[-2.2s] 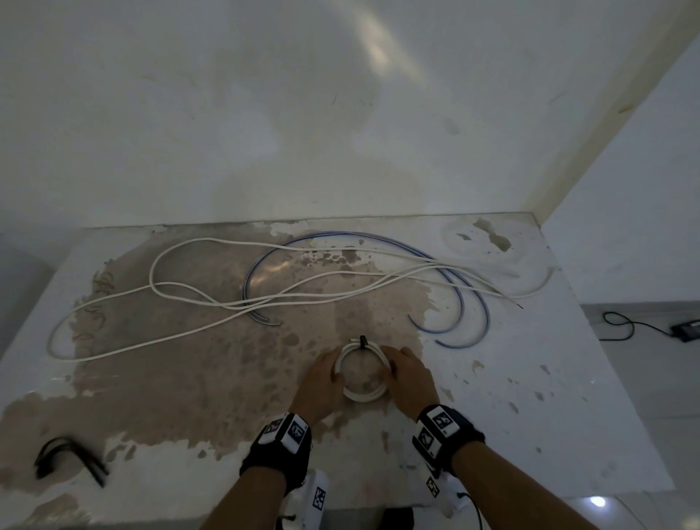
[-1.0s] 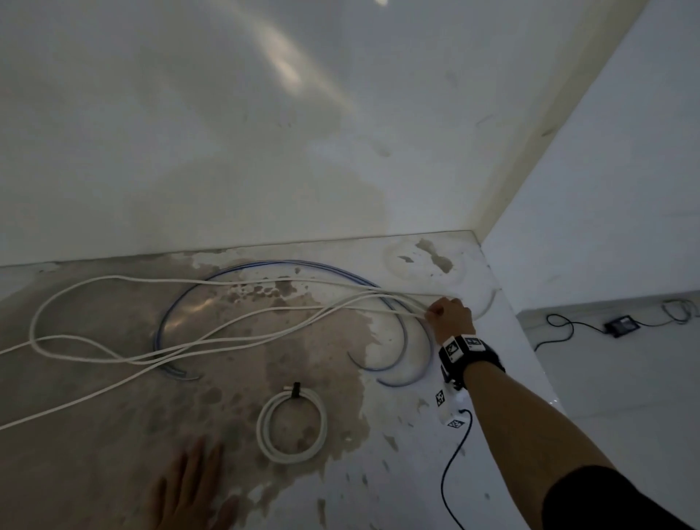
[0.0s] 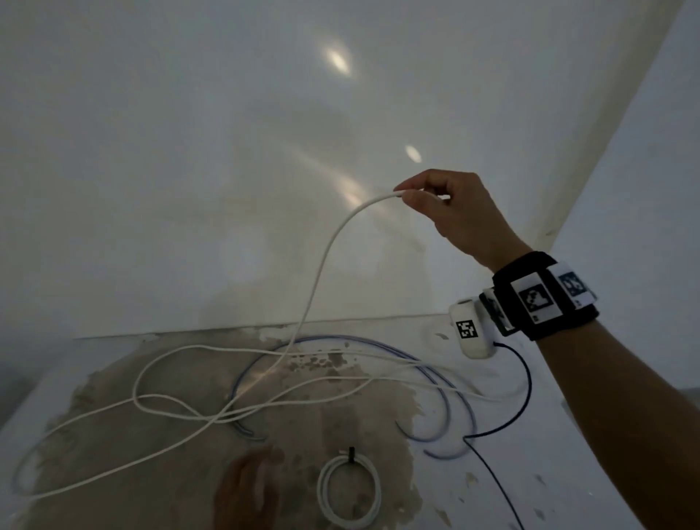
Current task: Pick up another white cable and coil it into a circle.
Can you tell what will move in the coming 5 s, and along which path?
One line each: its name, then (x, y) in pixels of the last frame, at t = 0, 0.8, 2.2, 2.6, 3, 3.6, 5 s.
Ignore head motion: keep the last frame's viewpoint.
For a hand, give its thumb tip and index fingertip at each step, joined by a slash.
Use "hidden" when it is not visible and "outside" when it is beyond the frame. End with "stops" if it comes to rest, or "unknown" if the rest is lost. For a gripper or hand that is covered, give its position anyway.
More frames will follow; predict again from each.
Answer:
long white cable: (257, 380) (189, 387) (209, 391) (255, 358) (236, 367) (279, 382) (253, 341)
left hand: (264, 463)/(252, 422) (200, 300)/(222, 316) (224, 282)/(230, 313) (215, 263)/(246, 255) (206, 275)/(233, 267) (257, 302)/(295, 299) (177, 299)/(176, 317)
right hand: (406, 190)/(399, 193) (424, 255)/(414, 256) (431, 210)/(421, 211) (296, 380)/(298, 354) (330, 350)/(320, 323) (267, 342)/(271, 356) (286, 294)/(263, 294)

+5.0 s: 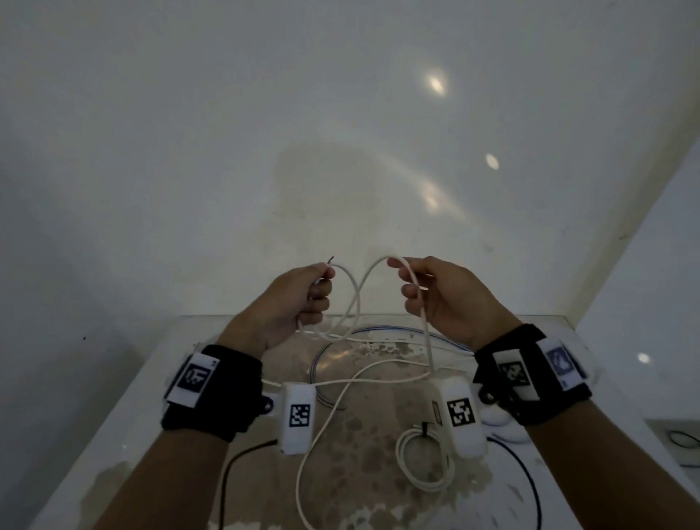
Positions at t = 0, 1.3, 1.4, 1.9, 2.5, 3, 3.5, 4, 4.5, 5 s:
long white cable: (359, 311) (365, 279) (368, 274) (388, 318) (389, 331) (394, 331) (410, 311) (373, 309) (424, 357) (427, 346)
left hand: (324, 265)/(328, 277) (328, 248)/(331, 255) (337, 252)/(342, 269) (352, 282)/(343, 234) (371, 277)/(389, 295) (375, 283)/(391, 296) (381, 272)/(384, 275) (353, 261)/(367, 261) (411, 327)/(426, 345) (403, 307)/(404, 315)
right hand: (409, 265)/(390, 265) (367, 286)/(370, 284) (375, 279)/(383, 296) (385, 277)/(401, 300) (391, 288)/(397, 306) (403, 290)/(407, 309) (430, 291)/(418, 308) (426, 391)/(420, 399) (432, 307)/(440, 305) (454, 336)/(432, 343)

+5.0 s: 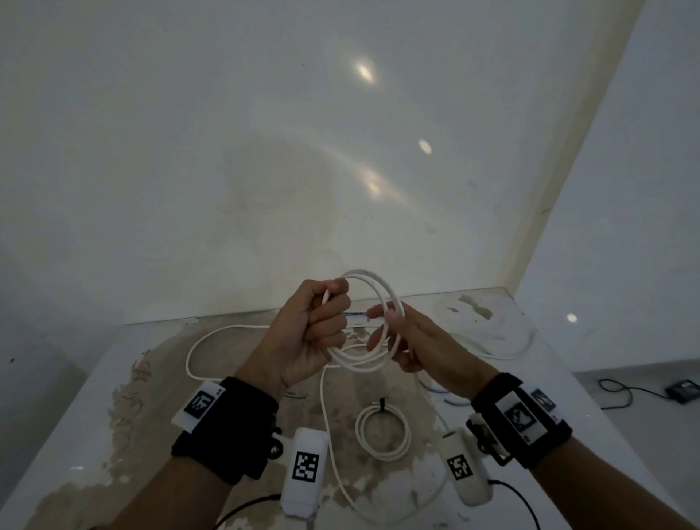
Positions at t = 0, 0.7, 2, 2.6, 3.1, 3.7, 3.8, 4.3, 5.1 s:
long white cable: (363, 321) (369, 332) (347, 300) (356, 330) (378, 333) (358, 313) (353, 318) (335, 303) (272, 266)
left hand: (337, 286)/(336, 293) (336, 305)/(370, 313) (306, 272)/(315, 284) (354, 302)/(364, 323) (362, 288)/(381, 303) (331, 284)/(349, 285) (319, 274)/(342, 293) (303, 266)/(318, 273) (242, 242)/(244, 253)
right hand: (388, 309)/(371, 319) (398, 311)/(393, 307) (421, 353)/(419, 366) (377, 361)/(369, 365) (397, 283)/(379, 298) (375, 278)/(367, 286) (369, 279)/(358, 284) (348, 281)/(342, 291) (383, 309)/(373, 318)

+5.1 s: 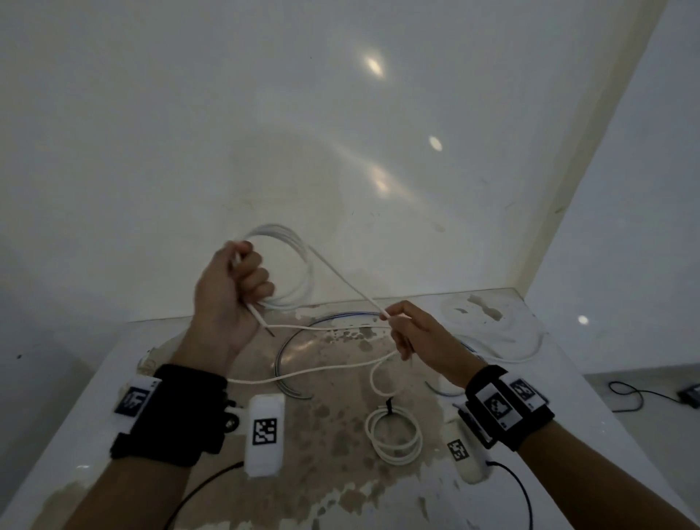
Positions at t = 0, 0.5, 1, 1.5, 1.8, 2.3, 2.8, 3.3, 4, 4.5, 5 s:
long white cable: (279, 268) (308, 289) (376, 345) (315, 293) (313, 289) (390, 337) (378, 348) (388, 315) (366, 283) (339, 288) (410, 360)
left hand: (248, 243)/(250, 255) (289, 255)/(301, 272) (357, 291)/(358, 315) (281, 251)/(285, 270) (280, 248)/(290, 269) (379, 288)/(385, 321) (365, 289)/(368, 321) (358, 287)/(365, 312) (326, 252)/(341, 269) (314, 257)/(335, 273) (383, 298)/(406, 340)
right hand: (393, 312)/(382, 322) (365, 351)/(351, 351) (378, 275)/(382, 280) (434, 318)/(424, 338) (410, 376)/(409, 392) (366, 278)/(374, 279) (405, 269)/(416, 281) (397, 288)/(409, 299) (401, 281)/(399, 299) (392, 379)/(411, 397) (404, 290)/(394, 299)

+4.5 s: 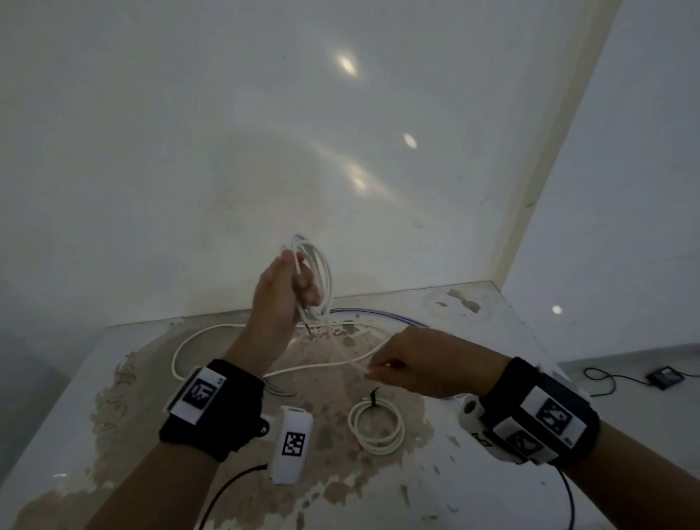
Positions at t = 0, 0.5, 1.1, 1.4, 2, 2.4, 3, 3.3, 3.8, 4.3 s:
long white cable: (314, 282) (383, 349) (359, 306) (358, 304) (344, 312) (332, 319) (322, 349) (330, 357) (341, 343) (356, 339)
left hand: (289, 252)/(309, 268) (356, 291)/(378, 329) (322, 264)/(335, 286) (318, 266)/(338, 291) (304, 279)/(316, 290) (307, 285)/(317, 301) (316, 311)/(307, 330) (326, 318)/(312, 329) (319, 288)/(329, 308) (343, 320)/(341, 350)
right hand: (367, 369)/(386, 386) (377, 282)/(368, 291) (406, 289)/(364, 297) (395, 286)/(367, 296) (367, 285)/(365, 307) (353, 309)/(344, 318) (384, 288)/(375, 274) (366, 308)/(350, 302) (353, 300)/(343, 286) (373, 310)/(375, 312)

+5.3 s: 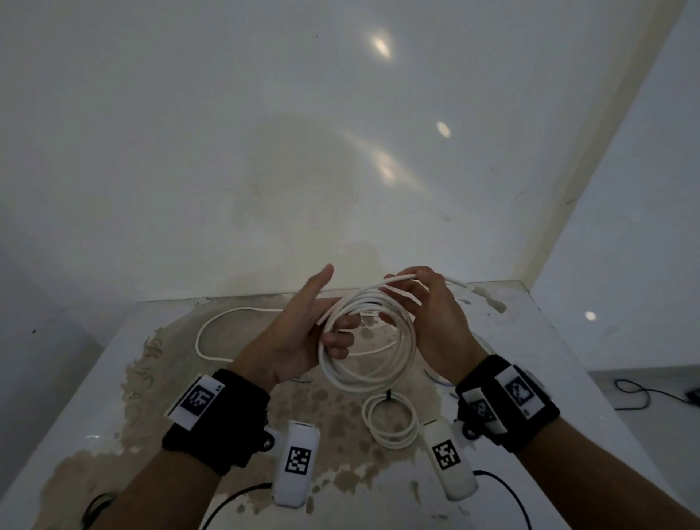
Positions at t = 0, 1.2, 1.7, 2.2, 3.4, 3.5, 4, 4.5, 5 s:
long white cable: (367, 339) (355, 283) (364, 304) (367, 301) (375, 314) (374, 322) (373, 314) (371, 343) (369, 343)
left hand: (343, 270)/(356, 312) (316, 250)/(311, 268) (327, 264)/(344, 274) (328, 255)/(347, 267) (359, 269)/(372, 277) (369, 280)/(377, 291) (354, 255)/(364, 270) (362, 272)/(381, 295) (359, 271)/(377, 296)
right hand: (413, 270)/(395, 278) (381, 314)/(375, 316) (413, 254)/(386, 258) (412, 216)/(389, 231) (392, 266)/(397, 260) (391, 275)/(410, 272) (400, 251)/(406, 254) (405, 246)/(396, 255) (399, 261)/(393, 283)

